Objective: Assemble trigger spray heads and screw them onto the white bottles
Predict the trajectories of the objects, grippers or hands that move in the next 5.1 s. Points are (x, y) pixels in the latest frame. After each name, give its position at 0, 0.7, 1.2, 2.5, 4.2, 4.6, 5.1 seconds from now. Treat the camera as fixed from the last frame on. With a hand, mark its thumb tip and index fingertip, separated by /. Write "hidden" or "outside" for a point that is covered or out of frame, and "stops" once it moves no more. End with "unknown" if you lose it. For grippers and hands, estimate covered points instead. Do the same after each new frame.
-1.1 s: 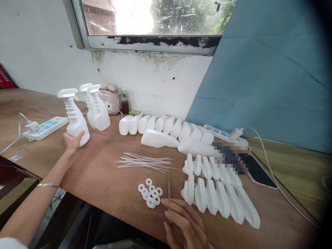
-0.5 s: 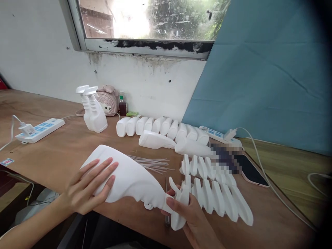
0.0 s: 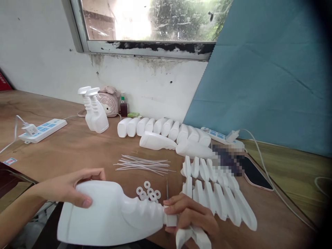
white plastic bottle: (106, 214) (80, 157) (82, 166) (115, 127) stops
white trigger spray head: (188, 230) (203, 207) (200, 208) (186, 211) (196, 212) (169, 191) (158, 168)
thin white dip tube: hidden (157, 176) (156, 177) (141, 182) (142, 164) hidden hidden
white ring gasket: hidden hidden hidden hidden hidden (165, 176) (156, 167)
left hand: (93, 201)/(99, 191) (72, 166)/(73, 155) (70, 164)/(70, 157) (119, 125)/(117, 121) (166, 167)/(167, 166) (170, 190)/(179, 188) (161, 172)/(162, 169)
right hand: (169, 227)/(178, 235) (187, 201)/(195, 210) (186, 203)/(193, 211) (175, 206)/(179, 213) (197, 220)/(193, 213) (169, 205)/(174, 187) (174, 219)/(163, 215)

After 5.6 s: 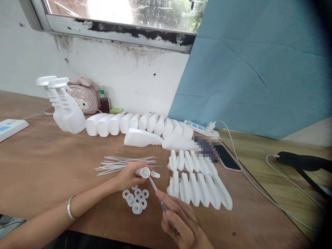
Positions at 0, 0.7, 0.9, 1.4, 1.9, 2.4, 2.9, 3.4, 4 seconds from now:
white trigger spray head: (147, 173) (145, 180) (146, 181) (147, 186) (145, 173) (155, 161) (164, 159) (168, 159) (164, 158)
clear-handled screwdriver: (163, 204) (171, 180) (174, 179) (173, 178) (170, 187) (158, 203) (151, 210) (152, 215) (152, 218)
white ring gasket: (145, 172) (147, 179) (147, 180) (147, 186) (145, 193) hidden hidden hidden hidden
left hand: (149, 178)/(152, 173) (150, 187)/(146, 181) (150, 188)/(147, 183) (150, 194)/(150, 184) (143, 172)/(152, 173) (153, 161)/(155, 161) (165, 158)/(166, 159) (167, 160)/(168, 161) (165, 159)/(165, 160)
right hand: (168, 212)/(161, 220) (168, 180)/(177, 180) (172, 178)/(181, 178) (174, 175)/(184, 175) (170, 186)/(179, 186) (160, 209)/(159, 212) (154, 219)/(152, 222) (154, 224)/(154, 232) (154, 228)/(153, 237)

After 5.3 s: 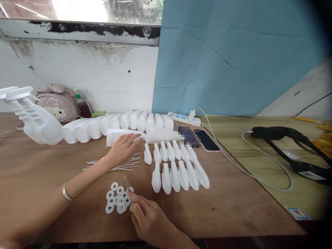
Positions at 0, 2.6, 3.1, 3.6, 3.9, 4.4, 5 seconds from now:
white plastic bottle: (47, 127) (72, 232) (44, 194) (29, 173) (42, 183) (58, 159) (77, 147)
white trigger spray head: (19, 94) (172, 198) (204, 202) (202, 191) (196, 192) (183, 198) (176, 202)
clear-handled screwdriver: (130, 194) (109, 204) stops
thin white dip tube: hidden hidden (140, 180) (153, 154) (145, 154) (126, 171) (118, 182)
left hand: (134, 147)/(142, 140) (32, 228)/(49, 188) unknown
right hand: (135, 210)/(131, 213) (147, 218)/(151, 200) (174, 199)/(189, 206) (177, 184)/(189, 188) (173, 187)/(184, 191) (160, 198)/(171, 203) (152, 202)/(161, 206)

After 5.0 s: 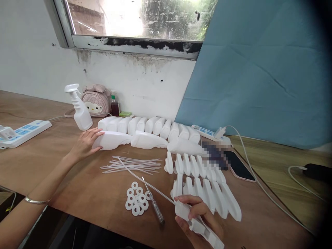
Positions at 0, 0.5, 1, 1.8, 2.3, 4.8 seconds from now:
white trigger spray head: (197, 223) (170, 234) (159, 238) (185, 237) (202, 236) (143, 220)
clear-handled screwdriver: (155, 203) (155, 203) (155, 203) (155, 203) (155, 203) (173, 245)
thin white dip tube: (145, 182) (125, 200) (116, 202) (137, 192) (131, 164) hidden
left hand: (103, 145)/(104, 133) (146, 215)/(153, 205) (142, 217)/(145, 221) (157, 209)/(158, 217) (148, 166)/(147, 166) (147, 224)/(146, 211)
right hand: (179, 214)/(191, 221) (158, 230)/(166, 233) (149, 236)/(155, 239) unknown

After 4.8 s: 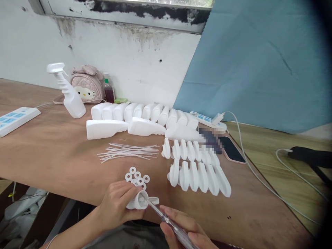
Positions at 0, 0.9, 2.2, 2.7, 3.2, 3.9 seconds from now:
white plastic bottle: (74, 102) (74, 102) (74, 102) (66, 97) (59, 94) (148, 177)
white trigger spray head: (141, 201) (140, 186) (164, 171) (162, 171) (162, 171) hidden
white trigger spray head: (56, 69) (56, 69) (56, 69) (47, 57) (40, 47) (232, 207)
clear-handled screwdriver: (170, 224) (171, 187) (162, 214) (152, 195) (147, 190) (145, 220)
white ring gasket: (142, 199) (145, 185) hidden hidden hidden hidden
left hand: (145, 205)/(144, 193) (141, 185)/(145, 180) (157, 171)/(168, 170) unknown
right hand: (161, 222)/(182, 228) (169, 182)/(180, 182) (156, 216)/(159, 225) (152, 201)/(148, 203) (150, 196)/(144, 194) (204, 202)/(195, 189)

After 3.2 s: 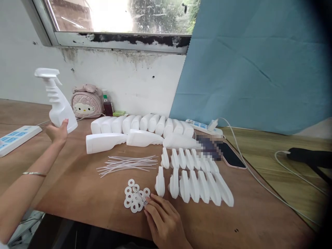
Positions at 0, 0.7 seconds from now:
white plastic bottle: (62, 112) (146, 189)
white trigger spray head: (47, 75) (217, 212)
clear-handled screwdriver: (147, 203) (144, 236)
left hand: (70, 118)/(62, 119) (114, 208)/(133, 196)
right hand: (150, 210)/(144, 209) (202, 212)/(194, 200)

